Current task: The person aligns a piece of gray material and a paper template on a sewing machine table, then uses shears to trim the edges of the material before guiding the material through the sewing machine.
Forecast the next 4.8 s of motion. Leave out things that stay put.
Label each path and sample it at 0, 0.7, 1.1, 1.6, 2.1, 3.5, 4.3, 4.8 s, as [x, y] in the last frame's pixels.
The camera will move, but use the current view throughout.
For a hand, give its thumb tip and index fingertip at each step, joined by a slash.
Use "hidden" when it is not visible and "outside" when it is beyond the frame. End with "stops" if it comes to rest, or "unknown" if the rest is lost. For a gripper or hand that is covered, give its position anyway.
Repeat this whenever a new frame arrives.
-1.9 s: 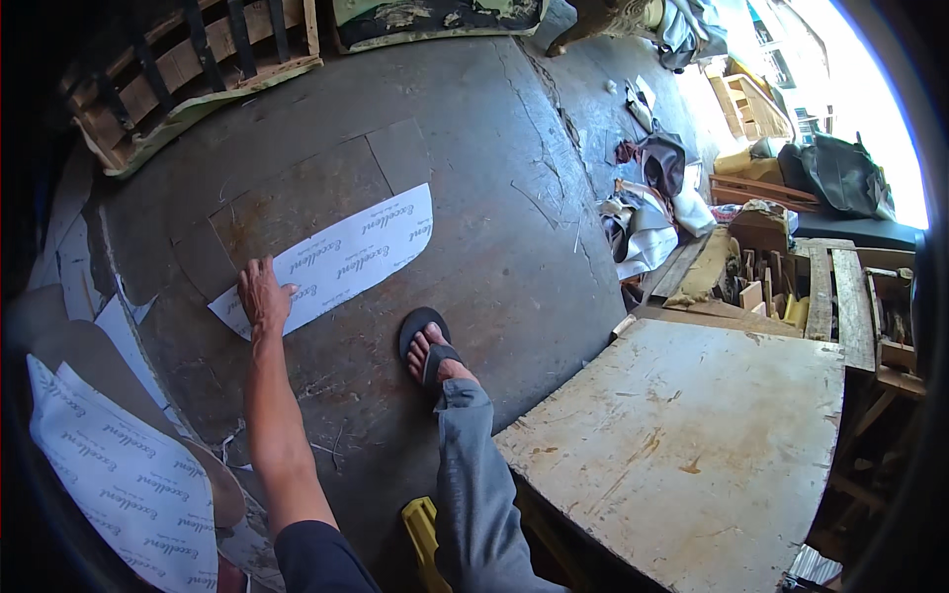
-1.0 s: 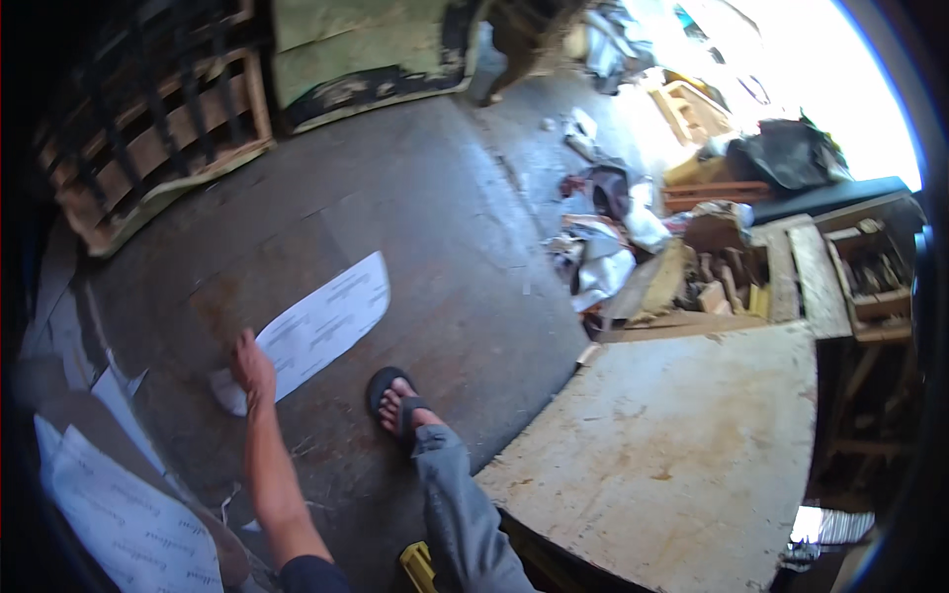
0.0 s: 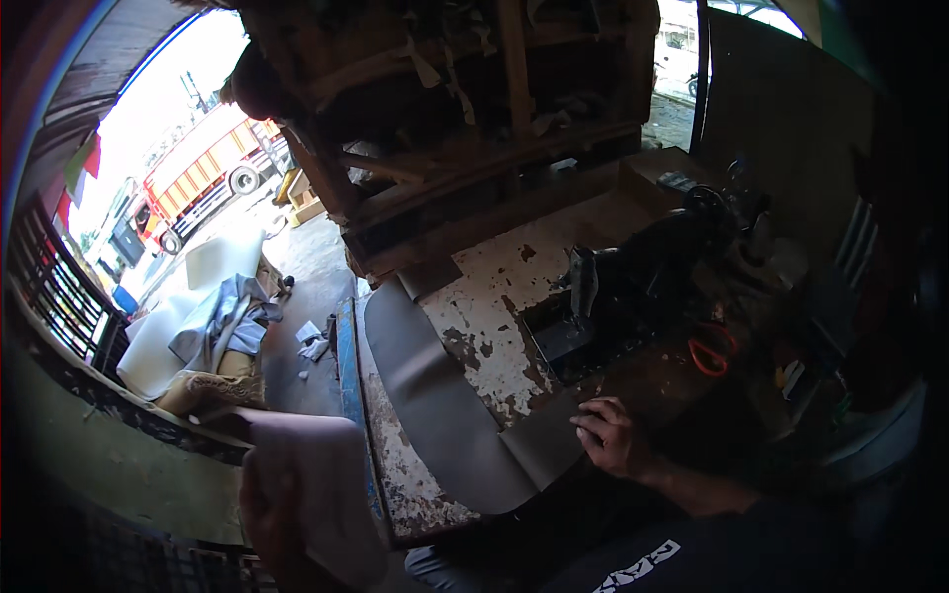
white printed curved template piece: [314, 482] [466, 372] [466, 380] [517, 410] [535, 393] [367, 252] [241, 182] [422, 337]
gray vinyl material piece: [442, 403] [442, 403] [470, 475] [441, 382] [448, 371] [448, 383] [197, 252] [452, 341]
left hand: [286, 481]/[264, 450] [442, 293]/[449, 276] [430, 384]/[405, 367] [482, 427]/[473, 415] [467, 340]/[462, 329] [249, 169]/[264, 143] [190, 46]/[216, 29] [492, 429]/[495, 410]
right hand: [579, 431]/[574, 417] [546, 437]/[534, 405] [563, 453]/[550, 436] [519, 414]/[531, 383] [540, 379]/[536, 363] [456, 313]/[461, 311] [301, 354]/[300, 338] [528, 467]/[511, 448]

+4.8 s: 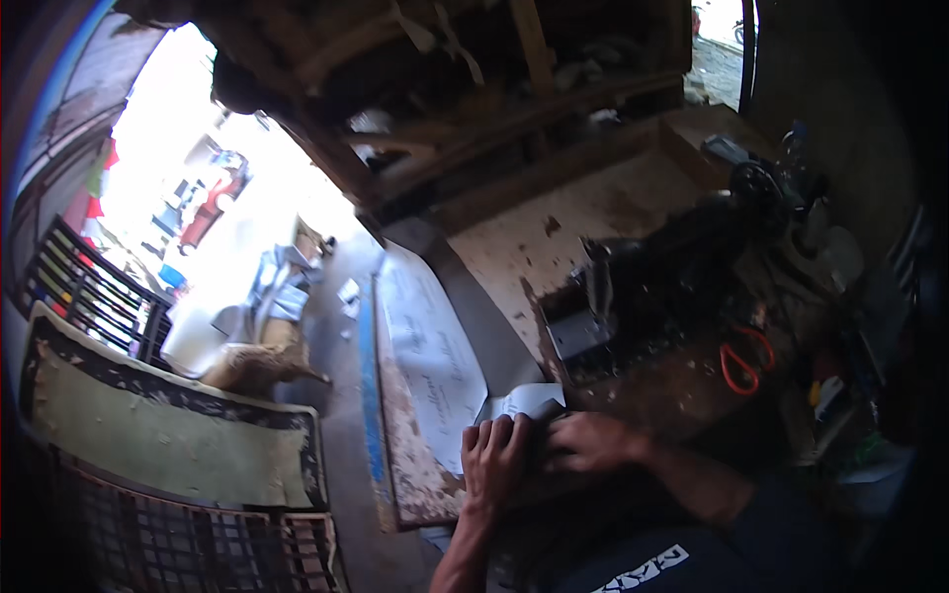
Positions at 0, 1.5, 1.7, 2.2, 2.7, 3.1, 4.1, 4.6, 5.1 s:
white printed curved template piece: [427, 353] [502, 347] stops
gray vinyl material piece: [482, 329] [503, 342] [501, 336] [504, 345] [506, 349] [503, 348] [507, 344] [503, 333] [500, 331]
left hand: [512, 426]/[517, 408] [537, 453]/[540, 427] [533, 444]/[543, 421] [533, 448]/[536, 416] [544, 451]/[544, 417] [545, 455]/[549, 418] [559, 446]/[550, 412] [534, 404]/[529, 399] [532, 403]/[525, 400]
right hand: [547, 463]/[535, 439] [587, 456]/[581, 437] [587, 457]/[582, 439] [586, 459]/[580, 437] [597, 449]/[592, 433] [607, 441]/[599, 425] [598, 450]/[587, 427] [596, 450]/[586, 430] [596, 457]/[583, 437]

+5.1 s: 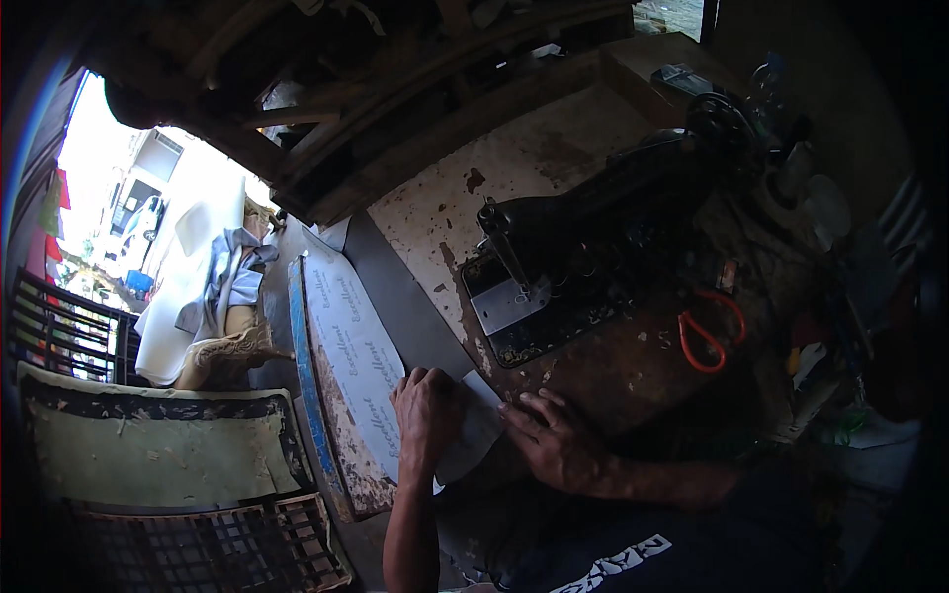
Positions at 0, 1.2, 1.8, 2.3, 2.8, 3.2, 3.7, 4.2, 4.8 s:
white printed curved template piece: [354, 353] [358, 337] [355, 348] [348, 355] [348, 355] [348, 355] [348, 355] [350, 353] [344, 333]
gray vinyl material piece: [409, 311] [406, 288] [403, 308] [402, 312] [400, 312] [398, 313] [401, 310] [404, 309] [395, 286]
left hand: [454, 385]/[448, 381] [473, 357]/[463, 325] [466, 386]/[458, 356] [455, 380]/[452, 358] [449, 373]/[448, 357] [450, 371]/[452, 360] [448, 370]/[453, 357] [467, 387]/[466, 359] [460, 311]/[451, 287]
right hand: [527, 440]/[511, 419] [521, 439]/[509, 410] [521, 441]/[509, 415] [522, 441]/[506, 411] [521, 437]/[509, 409] [521, 437]/[507, 409] [516, 434]/[506, 408] [518, 435]/[506, 408] [558, 320]/[553, 304]

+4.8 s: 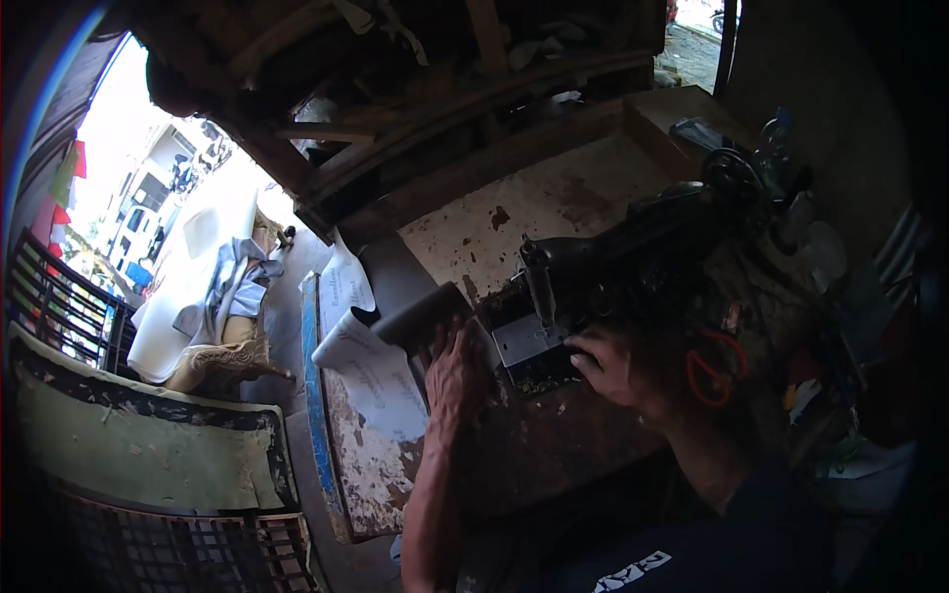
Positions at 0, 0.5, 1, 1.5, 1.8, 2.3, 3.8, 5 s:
white printed curved template piece: [360, 353] [376, 297] [397, 343] [416, 336] [409, 342] [416, 335] [424, 335] [414, 339]
gray vinyl material piece: [415, 311] [434, 266] [455, 304] [470, 299] [455, 298] [464, 292] [471, 285] [461, 288]
left hand: [477, 341]/[469, 318] [482, 294]/[478, 274] [539, 364]/[526, 330] [553, 363]/[544, 328] [546, 368]/[530, 330] [552, 367]/[538, 327] [558, 362]/[556, 330] [555, 364]/[553, 331]
right hand: [574, 354]/[570, 339] [580, 369]/[575, 350] [579, 367]/[575, 351] [735, 180]/[733, 167] [615, 293]/[620, 284] [593, 369]/[589, 361] [732, 110]/[736, 116] [783, 203]/[775, 192]

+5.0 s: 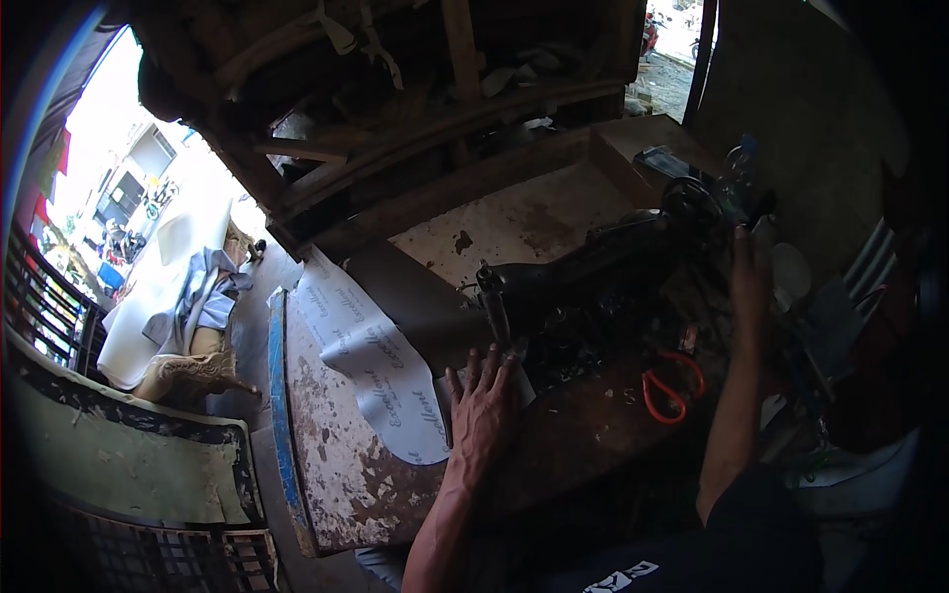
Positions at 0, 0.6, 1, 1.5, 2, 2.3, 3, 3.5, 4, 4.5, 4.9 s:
white printed curved template piece: [374, 360] [371, 359] [376, 352] [366, 358] [369, 362] [371, 358] [375, 360] [370, 358] [370, 347] stops
gray vinyl material piece: [420, 311] [395, 301] [404, 296] [415, 311] [415, 315] [420, 312] [422, 311] [418, 311] [422, 312] [424, 312] [418, 303]
left hand: [511, 386]/[509, 355] [513, 382]/[511, 350] [516, 381]/[516, 344] [519, 385]/[507, 348] [510, 390]/[507, 356] [505, 386]/[505, 355] [505, 393]/[507, 361] [502, 381]/[504, 353] [495, 375]/[475, 340] stops
right hand: [739, 227]/[732, 217] [451, 315]/[440, 309] [464, 317]/[460, 310] [416, 185]/[412, 169] [662, 149]/[669, 147] [523, 328]/[517, 322] [464, 308]/[466, 298] [492, 290]/[490, 288] [539, 375]/[537, 365] [537, 396]/[519, 378] [534, 391]/[520, 378]

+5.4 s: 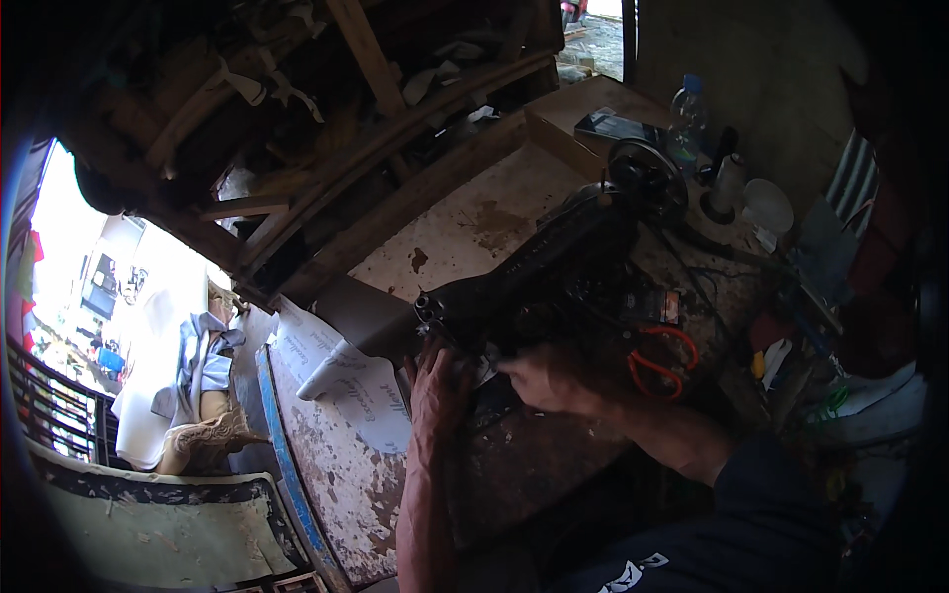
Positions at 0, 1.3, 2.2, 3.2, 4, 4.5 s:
white printed curved template piece: [344, 374] [340, 380] [320, 409] [292, 411] [351, 477] [379, 491]
gray vinyl material piece: [380, 323] [386, 330] [343, 345] [329, 387] [417, 462] [423, 459]
orange-handled shears: [661, 360] [661, 360] [661, 360] [481, 509] [615, 404] [629, 385]
left hand: [469, 367]/[459, 349] [474, 371]/[473, 359] [393, 370]/[383, 353] [385, 431]/[369, 429] outside [357, 398]/[346, 387]
right hand: [509, 375]/[495, 364] [454, 318]/[438, 299] [569, 346]/[561, 325] [460, 495]/[469, 510] [606, 405]/[615, 366] [439, 509]/[423, 478]

